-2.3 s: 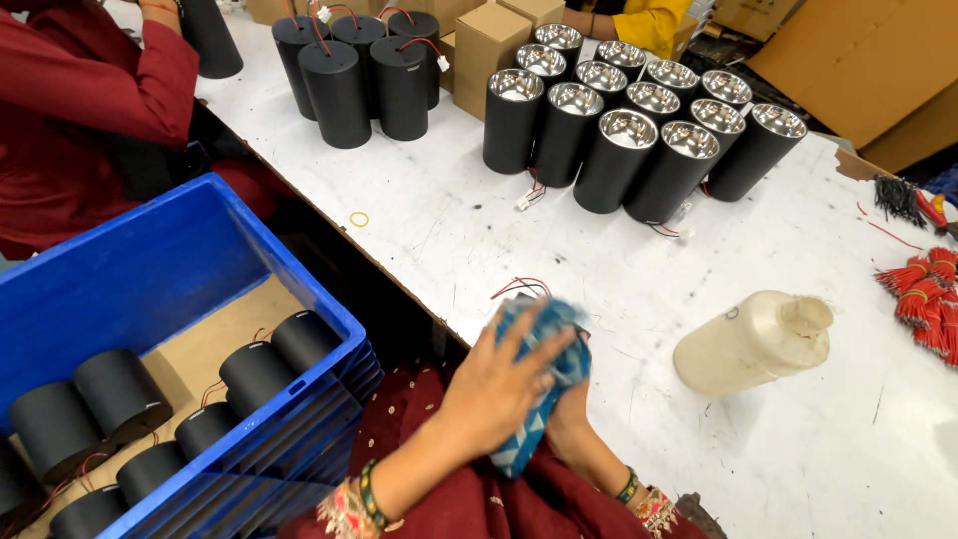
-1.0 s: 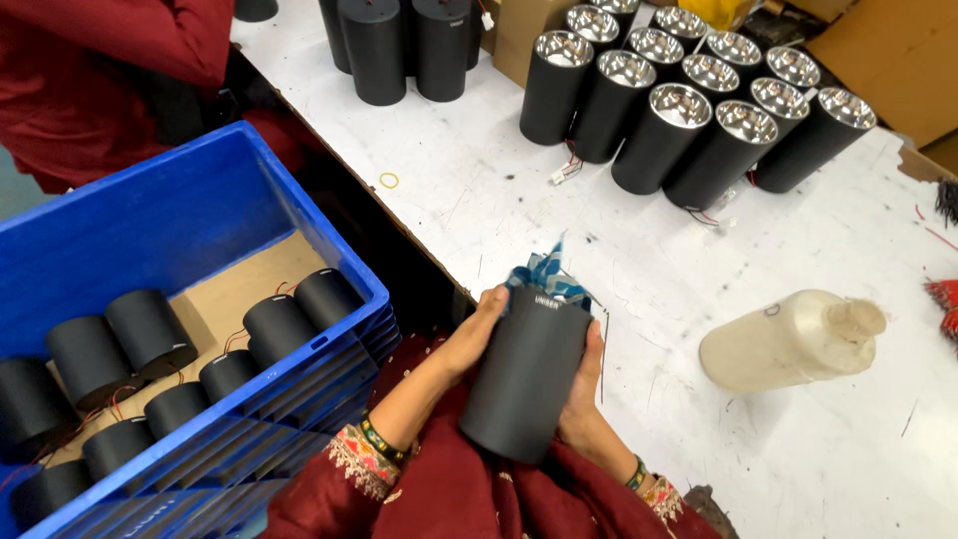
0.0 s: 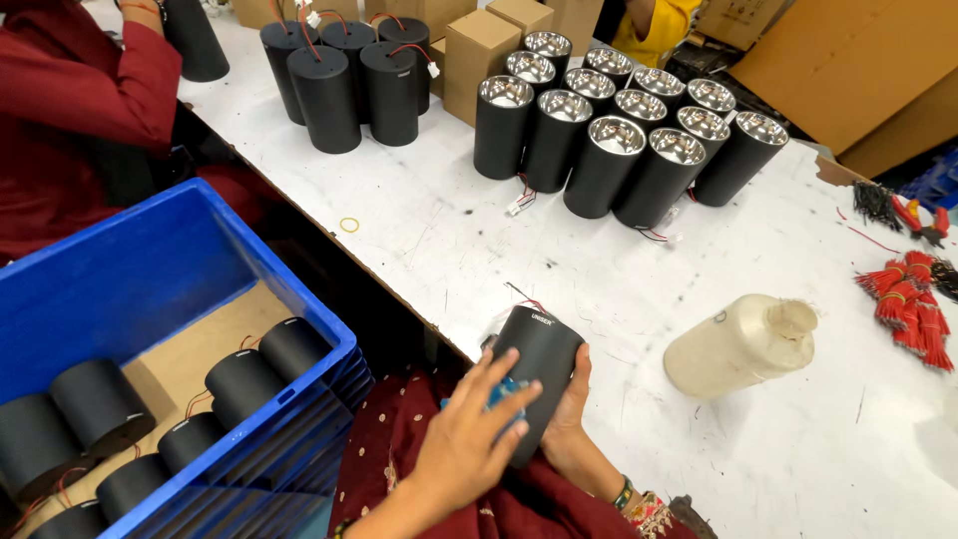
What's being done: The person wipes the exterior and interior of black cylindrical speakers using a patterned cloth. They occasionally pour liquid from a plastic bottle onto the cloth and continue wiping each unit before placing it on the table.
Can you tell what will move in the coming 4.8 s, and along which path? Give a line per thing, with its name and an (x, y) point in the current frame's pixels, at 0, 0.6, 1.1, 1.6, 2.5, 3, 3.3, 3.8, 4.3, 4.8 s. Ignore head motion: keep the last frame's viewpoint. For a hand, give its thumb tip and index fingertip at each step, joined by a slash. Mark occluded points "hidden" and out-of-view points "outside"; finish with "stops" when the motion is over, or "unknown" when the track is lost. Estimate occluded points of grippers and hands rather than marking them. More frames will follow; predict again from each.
blue patterned cloth: (501, 394) (506, 457) (468, 354) (509, 365) (505, 384) (450, 354) (423, 345) (480, 365) (524, 288) (614, 287)
black cylindrical speaker: (530, 374) (555, 345) (544, 336) (551, 330) (576, 330) (562, 334) (548, 334) (567, 303) (576, 301) (558, 294)
left hand: (521, 426)/(535, 387) (488, 419)/(486, 405) (506, 434)/(495, 363) (490, 378)/(491, 363) (435, 355)/(519, 352) (390, 360)/(410, 345) (385, 353)/(387, 333) (457, 369)/(454, 368) (503, 309)/(507, 286) (639, 366)/(615, 327)
right hand: (591, 349)/(522, 336) (630, 328)/(571, 298) (619, 329)/(564, 298) (624, 306)/(574, 285) (662, 318)/(609, 277) (618, 323)/(558, 300) (575, 321)/(538, 315) (577, 342)/(524, 335) (558, 338)/(627, 284) (543, 348)/(595, 292)

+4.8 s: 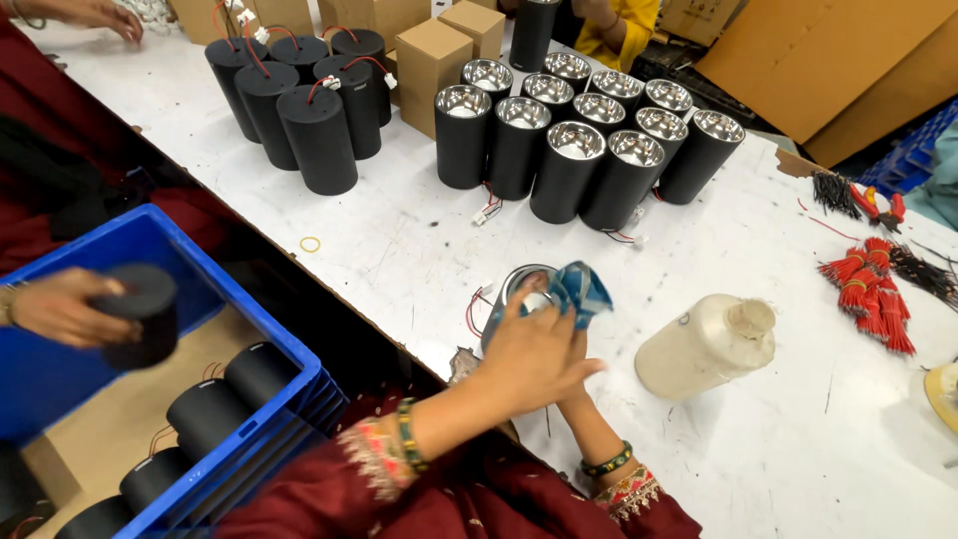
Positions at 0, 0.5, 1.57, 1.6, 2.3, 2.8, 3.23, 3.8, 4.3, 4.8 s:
blue patterned cloth: (572, 293) (540, 311) (381, 316) (359, 318) (306, 368) (304, 363) (302, 360) (295, 358) (294, 352) (301, 352)
black cylindrical speaker: (521, 304) (535, 310) (523, 328) (524, 324) (613, 218) (624, 205) (646, 189) stops
black cylindrical speaker: (319, 139) (319, 139) (319, 139) (319, 139) (319, 139) (319, 139) (319, 139) (319, 139) (312, 140) (333, 159)
left hand: (600, 370)/(577, 333) (531, 384)/(525, 337) (336, 321)/(356, 312) (315, 322)/(335, 313) (279, 362)/(268, 362) (278, 359)/(264, 361) (278, 360)/(267, 359) (291, 360)/(269, 358) (295, 355)/(267, 359) (298, 353)/(274, 357)
right hand: (511, 358)/(558, 299) (508, 352)/(558, 281) (503, 354)/(563, 286) (505, 350)/(565, 284) (583, 209)/(660, 199) (594, 194)/(665, 185) (615, 194)/(689, 194) (456, 171)/(482, 133) (270, 143)/(330, 91) (307, 141)/(368, 111)

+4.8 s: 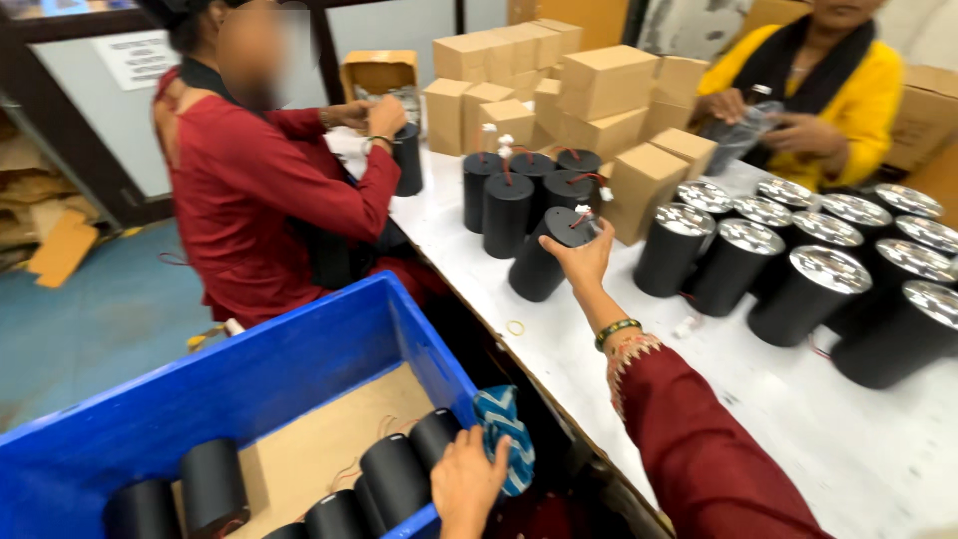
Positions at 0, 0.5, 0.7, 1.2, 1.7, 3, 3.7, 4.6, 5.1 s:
blue patterned cloth: (506, 437) (501, 440) (581, 428) (831, 431) (860, 499) (721, 512) outside (794, 513) (716, 525)
black cylindrical speaker: (551, 253) (752, 459) (758, 479) (765, 484) (728, 525) (742, 479) (677, 512) (721, 515) outside
left hand: (505, 438)/(479, 434) (492, 428)/(477, 419) (574, 428)/(535, 387) (867, 513)/(825, 429) outside (691, 514)/(696, 477) (768, 499)/(735, 423) outside (730, 511)/(725, 463)
right hand: (543, 239)/(599, 217) (767, 481)/(827, 408) (772, 515)/(837, 438) (770, 526)/(814, 453) (722, 525)/(729, 474) (750, 534)/(794, 463) outside/(693, 515) (804, 538)/(738, 502) outside/(734, 507)

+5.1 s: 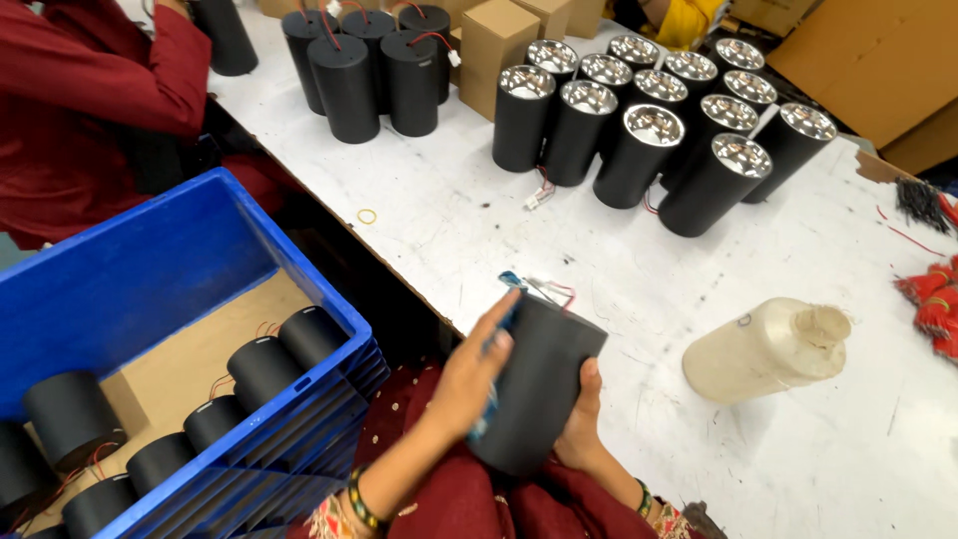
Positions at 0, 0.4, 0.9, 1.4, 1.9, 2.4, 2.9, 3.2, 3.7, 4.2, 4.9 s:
blue patterned cloth: (495, 352) (518, 317) (526, 317) (521, 358) (479, 333) (549, 346) (551, 348) (481, 390) (466, 378) (497, 431) (480, 362)
black cylindrical speaker: (536, 385) (527, 391) (528, 409) (576, 340) (550, 334) (548, 349) (566, 368) (547, 390) (546, 346) (569, 347) (546, 345)
left hand: (503, 338)/(511, 300) (528, 308)/(543, 268) (522, 300)/(528, 258) (558, 429)/(539, 350) (473, 394)/(493, 340) (549, 409)/(573, 352) (551, 415)/(566, 348) (494, 381)/(514, 376) (476, 385)/(473, 340) (489, 406)/(472, 371) (534, 415)/(514, 373)
right hand: (598, 358)/(542, 341) (590, 349)/(534, 328) (583, 361)/(527, 346) (632, 319)/(576, 296) (630, 320)/(569, 293) (601, 333)/(548, 319) (604, 343)/(561, 324) (609, 351)/(566, 308) (641, 335)/(584, 306) (642, 322)/(578, 296) (624, 330)/(571, 310)

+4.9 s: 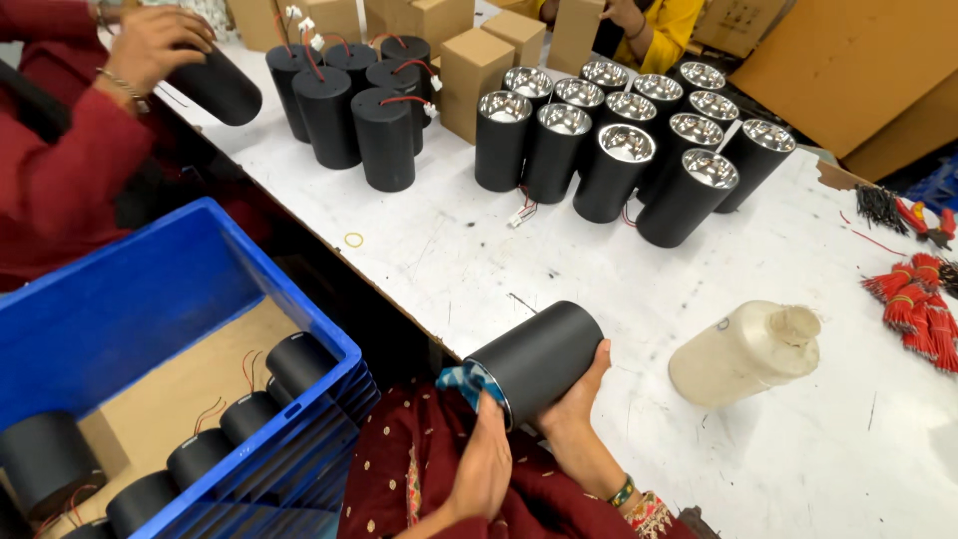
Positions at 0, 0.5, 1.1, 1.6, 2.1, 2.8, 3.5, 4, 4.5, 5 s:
blue patterned cloth: (470, 383) (454, 395) (453, 381) (497, 395) (542, 305) (377, 336) (353, 344) (348, 351) (349, 348) (357, 351)
black cylindrical speaker: (534, 362) (538, 359) (547, 353) (536, 356) (561, 336) (566, 319) (649, 207) (668, 175) (673, 162) (670, 172)
left hand: (526, 433)/(505, 392) (483, 417)/(482, 398) (498, 414)/(503, 392) (534, 431)/(524, 409) (577, 350)/(554, 315) (373, 324)/(370, 328) (353, 334)/(347, 345) (350, 342)/(344, 344) (352, 339)/(343, 345) (359, 342)/(347, 346)
right hand: (609, 343)/(556, 326) (618, 332)/(571, 318) (627, 326)/(582, 310) (606, 336)/(552, 327) (559, 416)/(542, 413) (533, 353)/(605, 306) (611, 226)/(691, 212) (624, 194)/(703, 186) (638, 163)/(691, 153) (420, 192)/(447, 146)

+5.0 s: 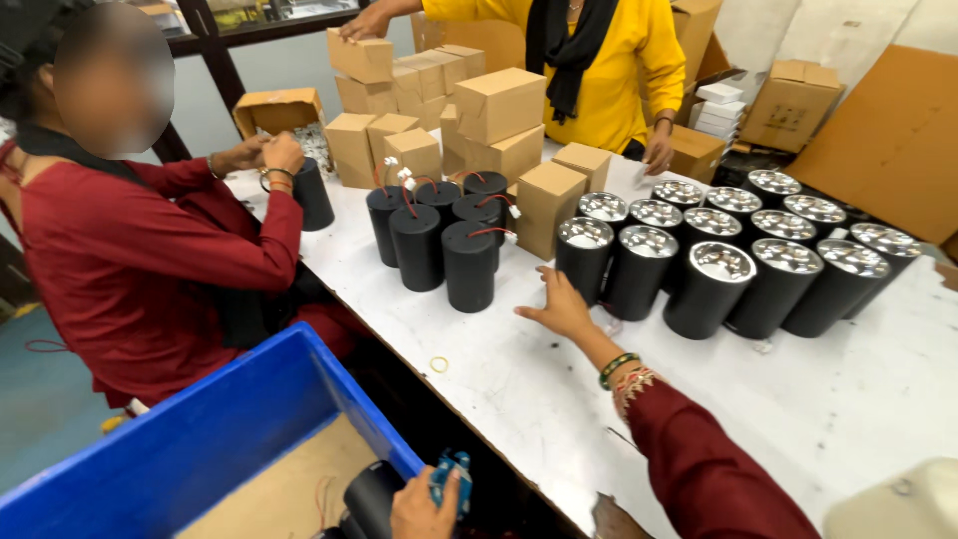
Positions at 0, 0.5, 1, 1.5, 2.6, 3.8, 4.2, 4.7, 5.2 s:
blue patterned cloth: (452, 482) (459, 474) (461, 471) (456, 471) (705, 458) (669, 484) (681, 516) (733, 520) (748, 482)
black cylindrical speaker: (469, 266) (457, 258) (502, 290) (777, 478) (706, 512) (697, 506) (699, 501) (656, 484) (653, 486)
left hand: (455, 472)/(441, 474) (470, 477)/(455, 473) (466, 466)/(448, 462) (426, 451)/(443, 446) (694, 502)/(712, 468) outside/(671, 466) outside/(685, 505) outside/(752, 528) (748, 510)/(760, 470)
right hand: (515, 311)/(541, 265) (430, 283)/(489, 244) (500, 283)/(515, 290) (760, 509)/(800, 452) outside/(717, 466) outside/(718, 471) outside/(723, 472) outside/(685, 488) outside/(679, 486)

